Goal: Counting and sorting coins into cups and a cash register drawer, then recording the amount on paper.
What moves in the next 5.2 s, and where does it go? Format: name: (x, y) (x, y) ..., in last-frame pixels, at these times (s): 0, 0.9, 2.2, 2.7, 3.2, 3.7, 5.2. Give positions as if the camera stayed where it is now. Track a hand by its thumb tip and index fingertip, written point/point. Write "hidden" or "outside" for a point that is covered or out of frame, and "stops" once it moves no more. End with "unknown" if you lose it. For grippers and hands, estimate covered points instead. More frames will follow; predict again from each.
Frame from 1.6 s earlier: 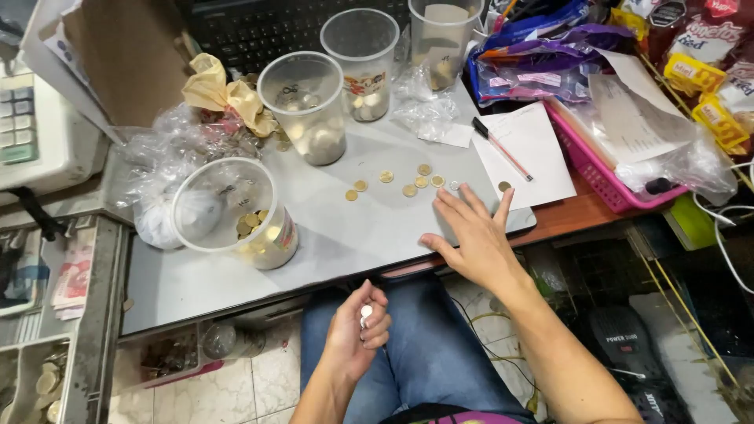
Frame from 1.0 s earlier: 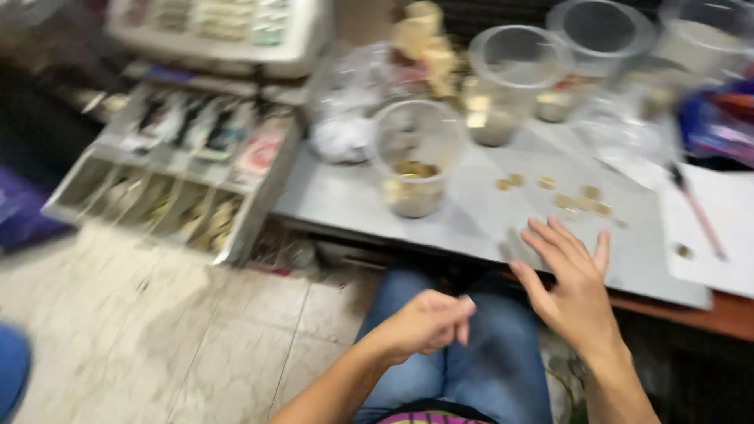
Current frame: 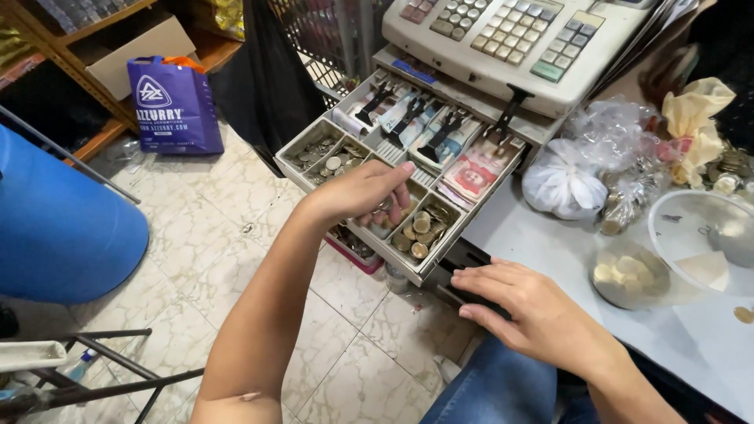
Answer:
handful of silver coins: (381, 204) (312, 141) hidden hidden hidden hidden hidden
few small gold coins: hidden hidden hidden hidden (342, 194) (362, 184) (751, 348)
left hand: (412, 166)/(405, 208) (304, 147)/(315, 150) (334, 203)/(362, 208) (335, 221)/(361, 213) (332, 199)/(343, 211) (374, 192)/(379, 182) (742, 345)/(744, 330)
right hand: (461, 314)/(450, 284) (448, 302)/(436, 277) (443, 322)/(431, 300) (448, 337)/(436, 315) (458, 342)/(447, 316) (457, 319)/(444, 304) outside

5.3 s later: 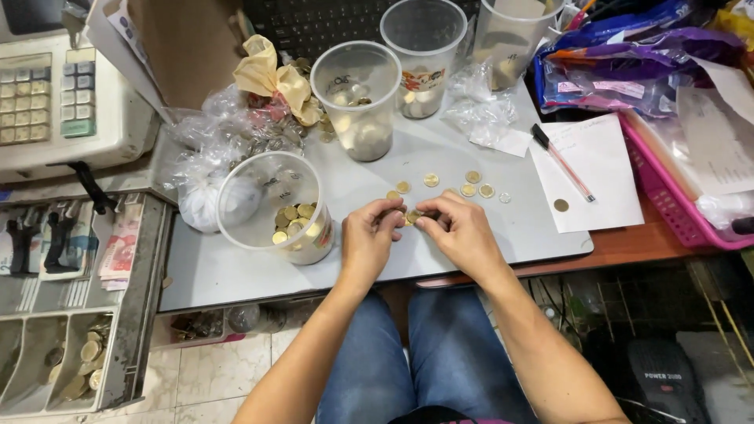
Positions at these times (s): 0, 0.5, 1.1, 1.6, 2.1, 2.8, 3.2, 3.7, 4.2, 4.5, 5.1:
stack of gold coins: (54, 354) (54, 354) (54, 354) (54, 354) (54, 354) (54, 354) (54, 354) (54, 354) (68, 340) (62, 336) (39, 363)
left hand: (401, 213)/(404, 200) (413, 242)/(402, 203) (415, 246)/(415, 215) (440, 259)/(417, 206) (441, 258)/(400, 204) (390, 274)/(360, 246) (347, 304)/(352, 287) (31, 405)/(15, 400) outside outside (57, 364)/(42, 353)
right hand: (423, 219)/(417, 210) (445, 210)/(425, 197) (446, 227)/(419, 223) (507, 206)/(497, 186) (507, 205)/(500, 179) (383, 267)/(368, 239) (371, 281)/(361, 285) (84, 349)/(65, 339) (73, 341)/(85, 329) (75, 334)/(63, 326) (54, 352)/(54, 322)

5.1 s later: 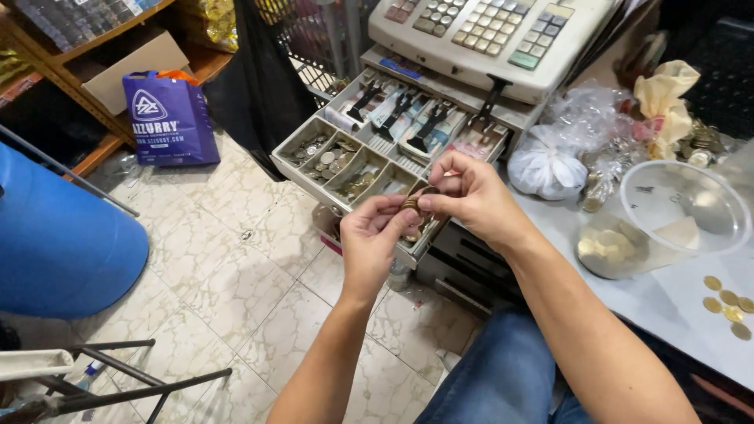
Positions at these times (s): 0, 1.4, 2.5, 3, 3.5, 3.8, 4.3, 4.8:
stack of gold coins: (413, 203) (752, 317) outside outside outside hidden hidden hidden
handful of gold coins: hidden hidden (616, 374) (616, 371) (617, 371) (614, 371) (603, 365) (611, 371)
left hand: (415, 211)/(407, 197) (727, 319)/(737, 310) (637, 353)/(652, 373) (636, 355)/(653, 374) (632, 353)/(649, 373) (633, 352)/(649, 374) (620, 345)/(636, 363) (631, 351)/(651, 374)
right hand: (419, 202)/(430, 183) (745, 334)/(747, 321) (688, 367)/(721, 318) (692, 386)/(697, 335) (697, 406)/(688, 358) (693, 368)/(709, 319) (677, 381)/(673, 329) (700, 397)/(705, 354)

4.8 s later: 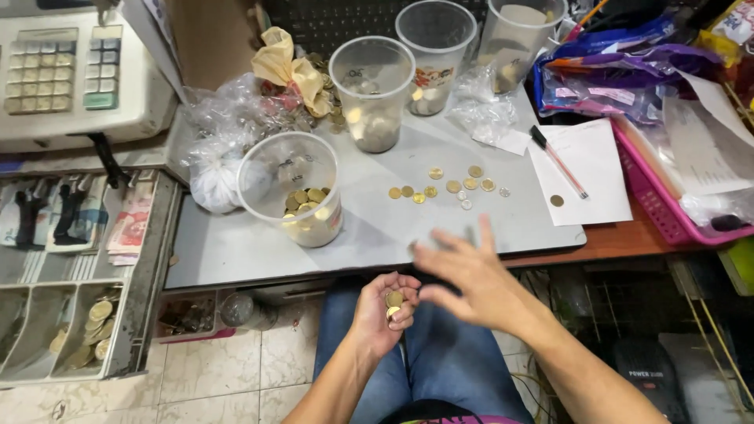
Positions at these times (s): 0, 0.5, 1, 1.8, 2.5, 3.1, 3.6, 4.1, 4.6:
orange ballpoint pen: (558, 163) (558, 163) (558, 163) (558, 163) (558, 163) (564, 156) (609, 204) (670, 152) (580, 157)
black pen cap: (538, 137) (538, 137) (538, 137) (538, 137) (538, 137) (545, 136) (550, 215) (582, 194) (544, 194)
white note paper: (581, 173) (581, 173) (581, 173) (581, 173) (581, 173) (581, 173) (581, 173) (583, 165) (541, 169)
handful of gold coins: (394, 303) (390, 300) (388, 303) (274, 162) hidden hidden hidden hidden hidden
left hand: (398, 276)/(417, 284) (394, 278)/(409, 286) (394, 277)/(408, 284) (297, 127)/(295, 157) (443, 233)/(433, 220) (448, 229)/(443, 217) (555, 225)/(533, 218) (587, 200)/(573, 198) (546, 201)/(535, 194)
right hand: (421, 297)/(412, 259) (413, 305)/(392, 267) (398, 260)/(396, 196) (402, 310)/(397, 288) (530, 199)/(524, 182) (576, 173)/(572, 164) (572, 202)/(564, 196) (639, 138)/(648, 140) (544, 157)/(544, 157)

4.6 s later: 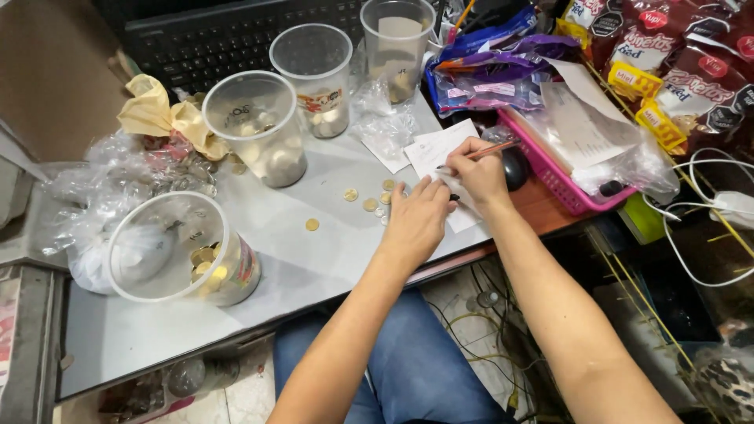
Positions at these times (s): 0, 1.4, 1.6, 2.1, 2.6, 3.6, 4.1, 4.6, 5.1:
black pen cap: (454, 197) (448, 196) (448, 195) (448, 195) (472, 209) (453, 196) stops
left hand: (456, 204)/(446, 198) (449, 202)/(441, 196) (449, 201)/(441, 196) (449, 202)/(441, 197) (471, 218)/(466, 204) (455, 203)/(443, 199) stops
right hand: (448, 160)/(448, 160) (455, 158)/(454, 160) (454, 159)/(452, 161) (456, 159)/(453, 160) (459, 153)/(462, 153) stops

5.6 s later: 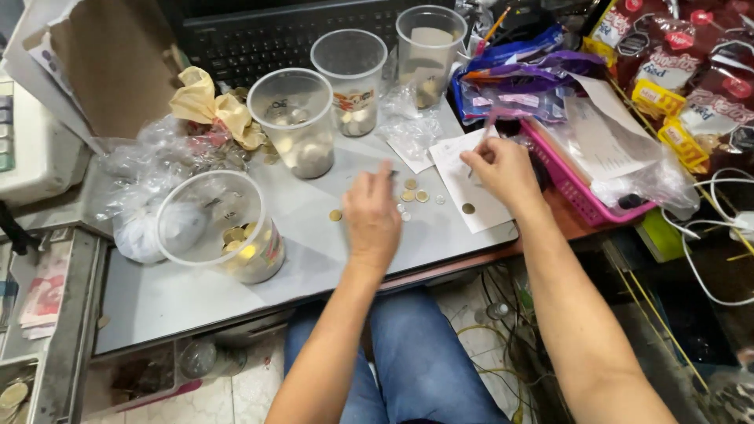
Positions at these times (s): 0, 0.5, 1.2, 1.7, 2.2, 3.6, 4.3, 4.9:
orange ballpoint pen: (483, 141) (453, 162) stops
black pen cap: (390, 174) (309, 195) (316, 203) stops
handful of two-tone coins: (411, 193) (411, 193) (398, 192) (354, 329) (355, 330) (346, 310) (348, 319) (341, 312)
shiny two-tone coin: (369, 190) (369, 190) (369, 190) (369, 190) (369, 190) (369, 190) (369, 242) (348, 234)
left hand: (388, 183)/(389, 165) (316, 213)/(317, 184) (371, 294)/(386, 301) (356, 298)/(369, 311) (358, 298)/(362, 312) (366, 288)/(374, 299) (351, 285)/(369, 305) (364, 289)/(372, 311)
right hand: (461, 156)/(472, 161) (414, 211)/(417, 190) (361, 237)/(358, 216) (386, 219)/(393, 182) (364, 311)/(342, 284) (393, 279)/(394, 227) (375, 288)/(369, 244) (429, 208)/(434, 186)

